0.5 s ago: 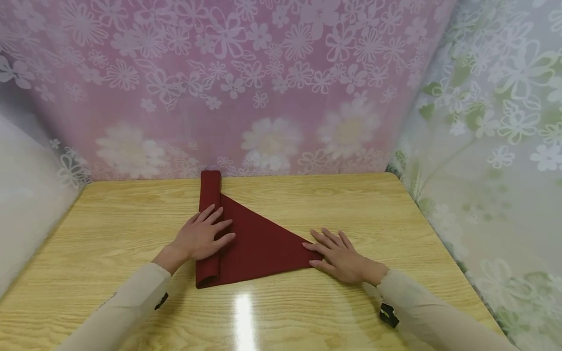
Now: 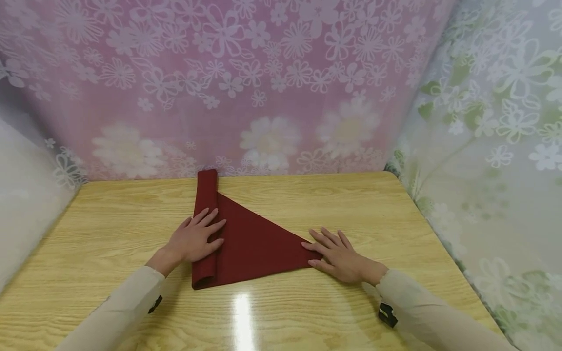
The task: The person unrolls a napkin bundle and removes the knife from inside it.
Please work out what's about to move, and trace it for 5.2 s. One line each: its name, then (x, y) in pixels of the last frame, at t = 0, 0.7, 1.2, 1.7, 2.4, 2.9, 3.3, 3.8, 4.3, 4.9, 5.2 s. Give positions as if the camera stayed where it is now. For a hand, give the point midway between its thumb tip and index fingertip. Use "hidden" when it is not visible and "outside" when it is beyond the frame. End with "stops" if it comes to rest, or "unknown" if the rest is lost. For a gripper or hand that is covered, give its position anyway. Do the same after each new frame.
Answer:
dark red cloth napkin: (241, 241) (238, 241) (237, 241) (235, 241) (227, 242) (225, 241) stops
left hand: (231, 230) (223, 229) (220, 229) (216, 228) (199, 228) (198, 228) (210, 229) (211, 236) (204, 235) (198, 234) (194, 236)

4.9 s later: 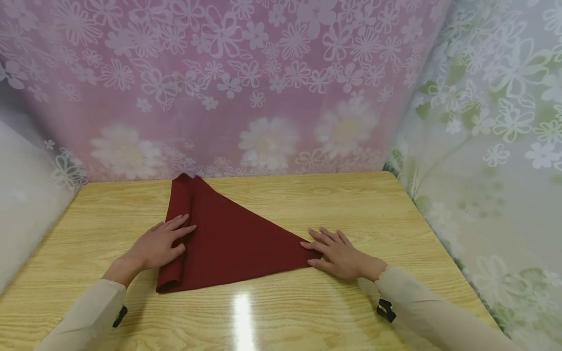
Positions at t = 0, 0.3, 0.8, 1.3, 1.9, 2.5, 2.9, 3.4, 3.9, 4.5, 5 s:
dark red cloth napkin: (221, 242) (220, 242) (216, 242) (213, 242) (214, 243) (213, 242) (211, 243) (210, 243) (209, 243) stops
gold table knife: hidden hidden hidden hidden hidden hidden (170, 203) (168, 205) (162, 207) (155, 210) (155, 210)
left hand: (197, 235) (194, 236) (175, 237) (171, 237) (187, 240) (188, 243) (180, 242) (173, 241) (163, 241) (150, 242) (172, 245)

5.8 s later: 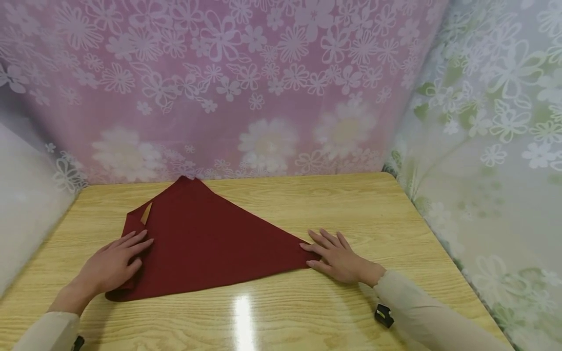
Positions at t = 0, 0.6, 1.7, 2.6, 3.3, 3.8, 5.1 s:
gold table knife: (146, 214) (138, 218) (120, 221) (125, 224) (110, 230) (110, 231) (103, 232)
left hand: (155, 248) (141, 247) (135, 247) (132, 254) (112, 256) (124, 257) (116, 261)

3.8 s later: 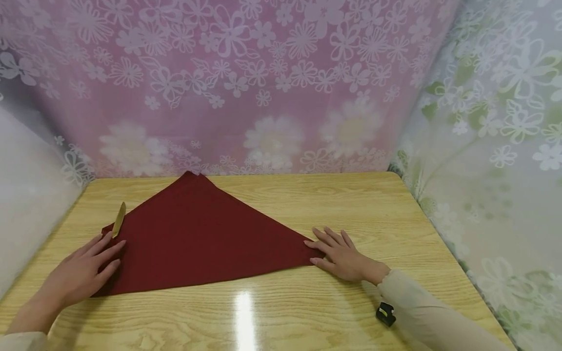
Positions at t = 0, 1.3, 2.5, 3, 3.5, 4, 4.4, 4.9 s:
dark red cloth napkin: (198, 241) (197, 242) (194, 242) (194, 243) (195, 243) (206, 242) (226, 241) (224, 240)
gold table knife: (118, 224) (110, 226) (92, 230) (91, 233) (91, 234) (103, 231) (128, 228) (129, 229)
left hand: (131, 250) (122, 254) (92, 258) (90, 259) (99, 262) (111, 259) (135, 255) (132, 257)

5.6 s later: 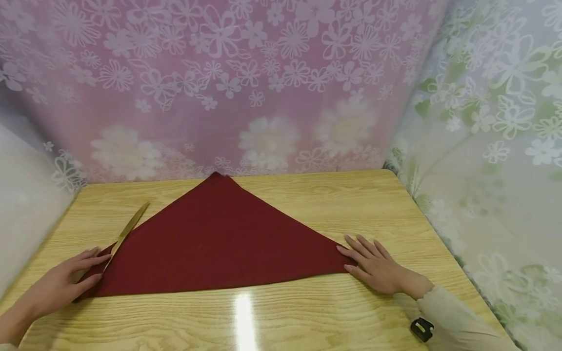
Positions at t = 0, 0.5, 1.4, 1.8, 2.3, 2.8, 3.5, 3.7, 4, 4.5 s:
left hand: (117, 264) (103, 270) (88, 270) (81, 271) (79, 279) (74, 278) (65, 279) (65, 278) (67, 278) (76, 271)

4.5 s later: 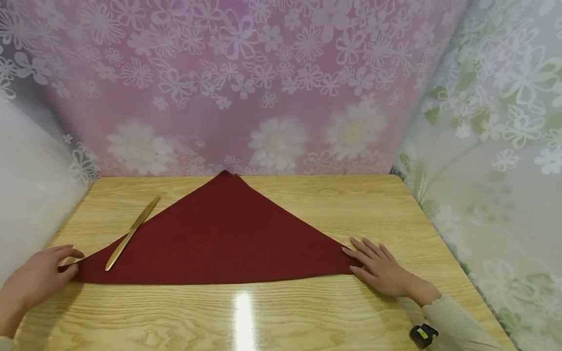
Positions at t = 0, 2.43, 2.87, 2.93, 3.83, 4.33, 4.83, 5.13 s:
left hand: (91, 261) (133, 247) (131, 248) (130, 248) (130, 249) (131, 248) (127, 246) (133, 245)

